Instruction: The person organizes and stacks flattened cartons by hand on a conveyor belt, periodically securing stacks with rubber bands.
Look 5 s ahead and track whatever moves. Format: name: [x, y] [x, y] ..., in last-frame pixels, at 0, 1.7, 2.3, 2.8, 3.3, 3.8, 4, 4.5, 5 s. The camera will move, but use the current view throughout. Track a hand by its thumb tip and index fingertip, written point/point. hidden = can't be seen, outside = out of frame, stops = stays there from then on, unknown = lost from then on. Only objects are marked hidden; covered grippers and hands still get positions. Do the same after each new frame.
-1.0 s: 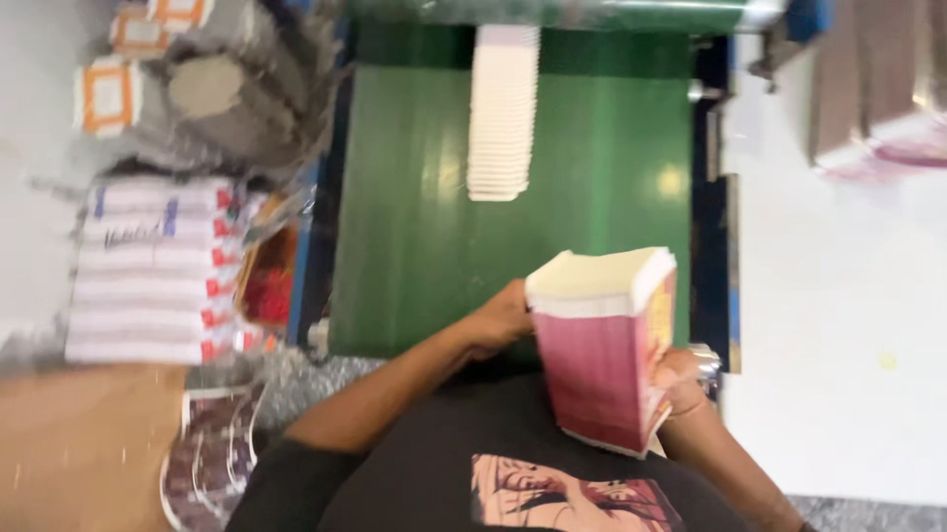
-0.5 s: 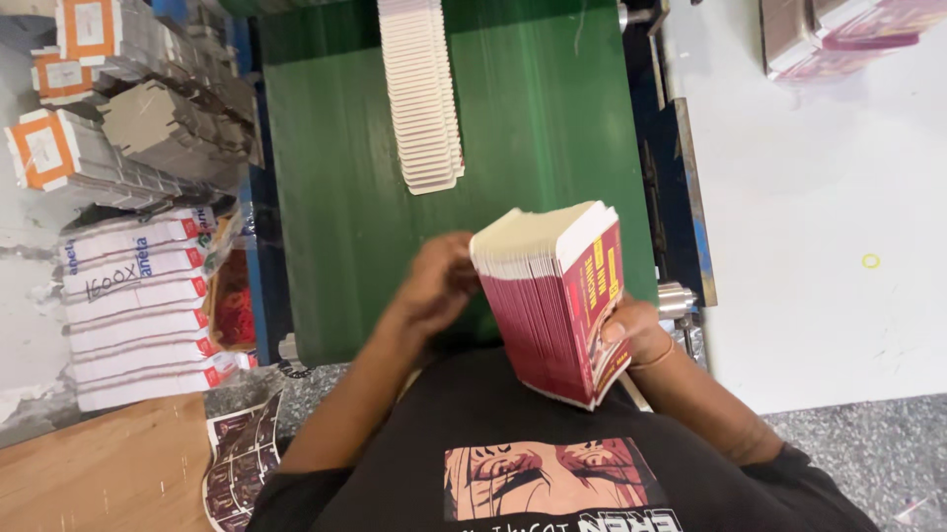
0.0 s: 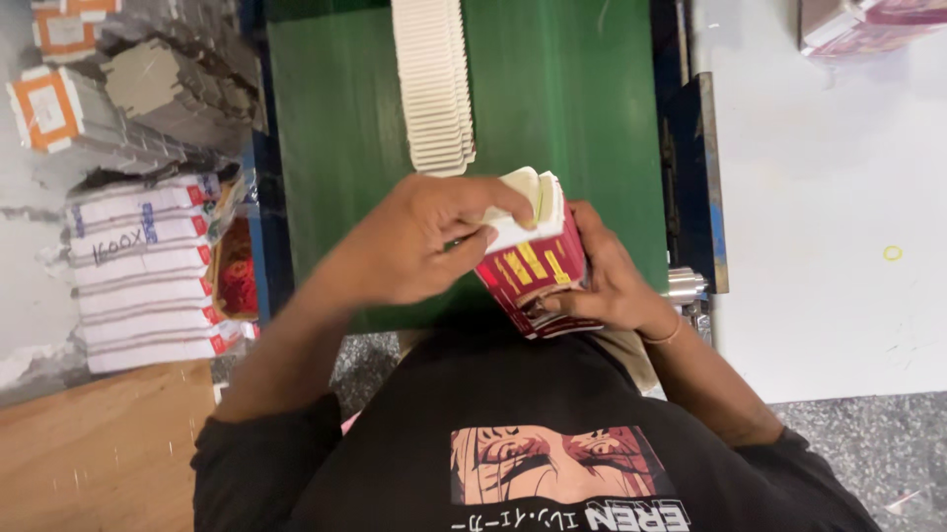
stack of red flattened cartons: [533, 259] [830, 203] stops
batch of red cartons with white flaps: [434, 86] [434, 86] [434, 86] [434, 86] [434, 86] [434, 86] [434, 86] [462, 174] [443, 100]
yellow rubber band: [892, 253] hidden hidden hidden hidden hidden [541, 245] [502, 147] [446, 6]
left hand: [497, 245]/[527, 205] [570, 303]/[579, 293] [583, 291]/[592, 283] [553, 246]/[550, 244] [490, 258]/[492, 253] [524, 241]/[521, 212] [438, 203]/[424, 171] [460, 240]/[419, 205] [421, 102]/[409, 93]

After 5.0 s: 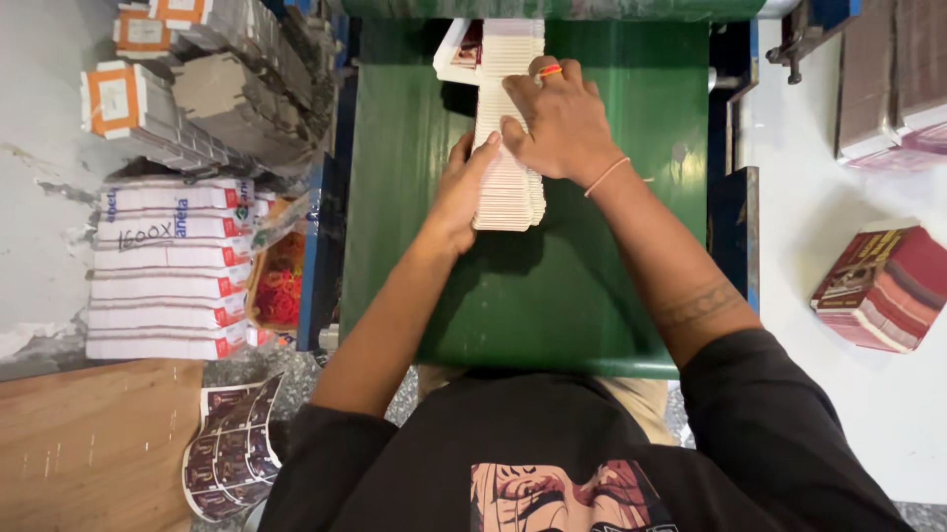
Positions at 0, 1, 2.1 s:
batch of red cartons with white flaps: [507, 140] [640, 79] [653, 78]
left hand: [493, 141]/[480, 129] [676, 79]/[661, 24] [702, 89]/[687, 17]
right hand: [507, 126]/[512, 82] [691, 107]/[700, 77] [695, 141]/[727, 92]

